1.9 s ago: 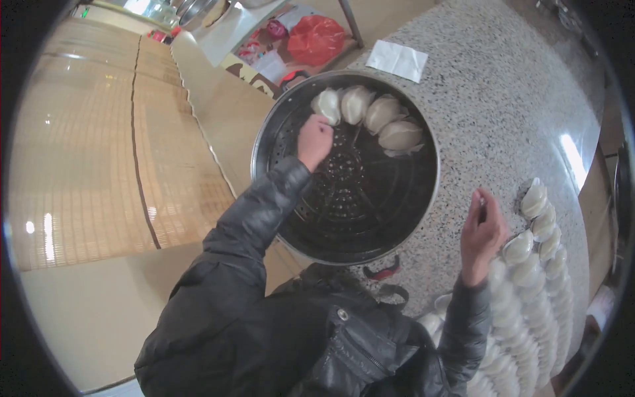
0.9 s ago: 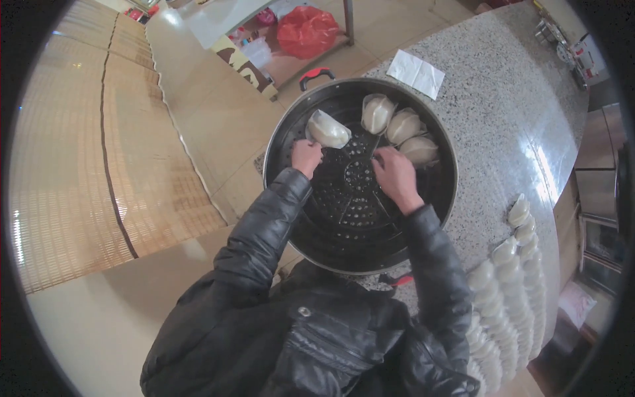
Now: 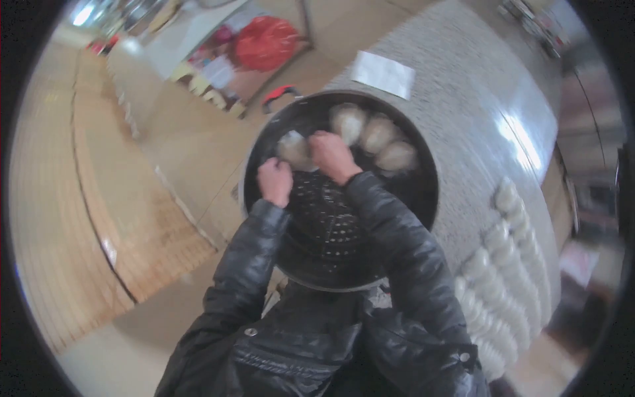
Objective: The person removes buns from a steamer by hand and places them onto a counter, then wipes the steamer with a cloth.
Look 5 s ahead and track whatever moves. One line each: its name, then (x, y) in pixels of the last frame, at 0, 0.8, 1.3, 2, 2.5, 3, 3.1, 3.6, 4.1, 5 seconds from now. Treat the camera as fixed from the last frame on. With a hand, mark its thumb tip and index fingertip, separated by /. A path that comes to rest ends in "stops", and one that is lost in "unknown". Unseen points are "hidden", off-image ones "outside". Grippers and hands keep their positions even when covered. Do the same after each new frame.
white bun on paper liner: (295, 150) (482, 221) (487, 227) stops
white bun on paper liner: (347, 123) (347, 123) (347, 123) (347, 123) (360, 125) (350, 128) (336, 133) (325, 142) (303, 138) (469, 261)
left hand: (286, 165)/(288, 170) (494, 217)/(487, 219) (496, 221)/(491, 223) (496, 232)/(493, 230) (343, 117)/(340, 127) (331, 129)/(329, 137) (321, 142)/(320, 150) (308, 154)/(312, 158) (305, 158)/(309, 162) (469, 254)/(463, 254)
right hand: (323, 150)/(321, 151) (497, 243)/(493, 242) (496, 249)/(493, 249) (505, 249)/(508, 244) (466, 233)/(469, 226) (429, 195)/(428, 186) (397, 179)/(396, 174) (344, 139)/(343, 135) (345, 148)/(344, 149) (475, 279)/(471, 283)

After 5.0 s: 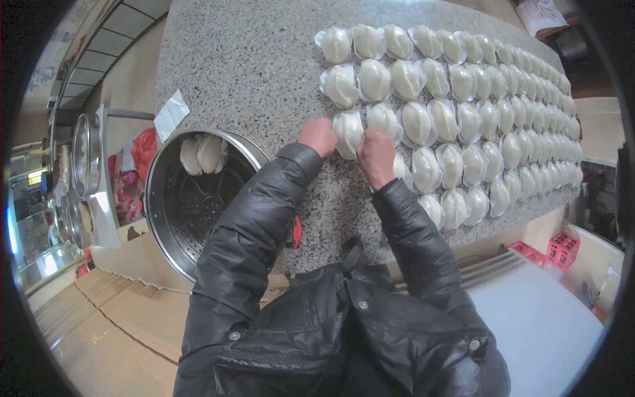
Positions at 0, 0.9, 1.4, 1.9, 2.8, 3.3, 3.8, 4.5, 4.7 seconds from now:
white bun on paper liner: (192, 156) (192, 156) (197, 151) (197, 196) (186, 213) (292, 184) (356, 184) (352, 179) (352, 179)
left hand: (327, 134)/(326, 139) (173, 179)/(177, 174) (182, 174)/(183, 172) (190, 215)/(193, 216) (174, 213)/(179, 215) (253, 176)/(255, 182) (338, 171)/(335, 177) (195, 171)/(199, 170) (188, 168)/(190, 164)
right hand: (371, 140)/(369, 148) (234, 176)/(233, 171) (227, 182)/(224, 176) (193, 194)/(193, 187) (201, 212)/(201, 212) (302, 209)/(301, 211) (371, 203)/(373, 213) (302, 199)/(299, 188) (230, 198)/(224, 187)

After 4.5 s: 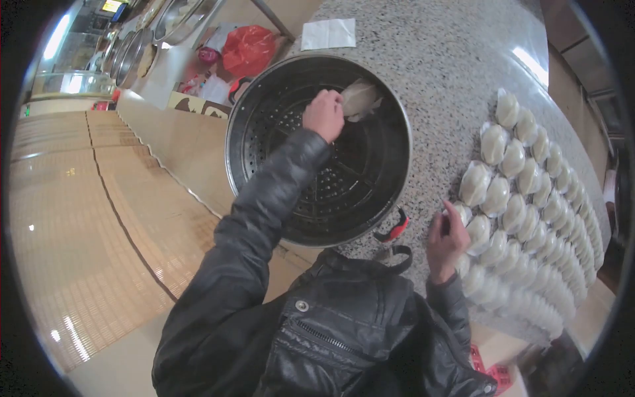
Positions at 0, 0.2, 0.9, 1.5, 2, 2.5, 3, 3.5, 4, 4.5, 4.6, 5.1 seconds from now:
white bun on paper liner: (359, 100) (359, 100) (354, 97) (342, 94) (341, 95) (314, 96) (415, 241) (428, 258) (423, 258) (433, 263) stops
left hand: (347, 108)/(349, 110) (325, 95)/(327, 93) (338, 79)/(338, 81) (320, 90)/(318, 91) (320, 95)/(319, 103) (303, 103)/(304, 112) (397, 233)/(394, 236) (419, 260)/(413, 260) (415, 260)/(412, 260) (420, 318)/(415, 308) (450, 376)/(439, 354) (342, 288)/(340, 279)
right hand: (443, 215)/(446, 204) (385, 166)/(385, 151) (367, 105)/(374, 97) (360, 96)/(365, 90) (358, 96)/(360, 96) (342, 98)/(339, 104) (421, 258)/(421, 263) (439, 271)/(438, 275) (438, 281)/(438, 281) (450, 310)/(454, 309) (446, 317)/(449, 315) (414, 325)/(412, 323)

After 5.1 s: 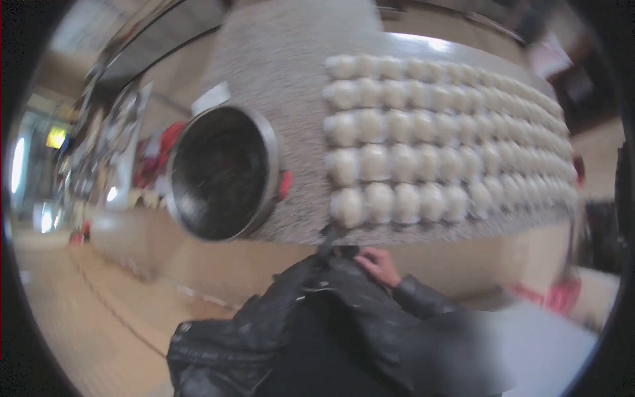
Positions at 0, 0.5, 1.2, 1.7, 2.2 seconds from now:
white folded tissue: (211, 98) (211, 98) (211, 98) (211, 98) (213, 115)
left hand: (238, 247)/(241, 246) (272, 296)/(278, 301) (282, 298)/(285, 299) (213, 284)/(219, 284) (258, 234)/(255, 240)
right hand: (346, 262)/(346, 263) (350, 294)/(355, 301) (385, 281)/(386, 285) (249, 198)/(245, 177) (189, 114)/(179, 112)

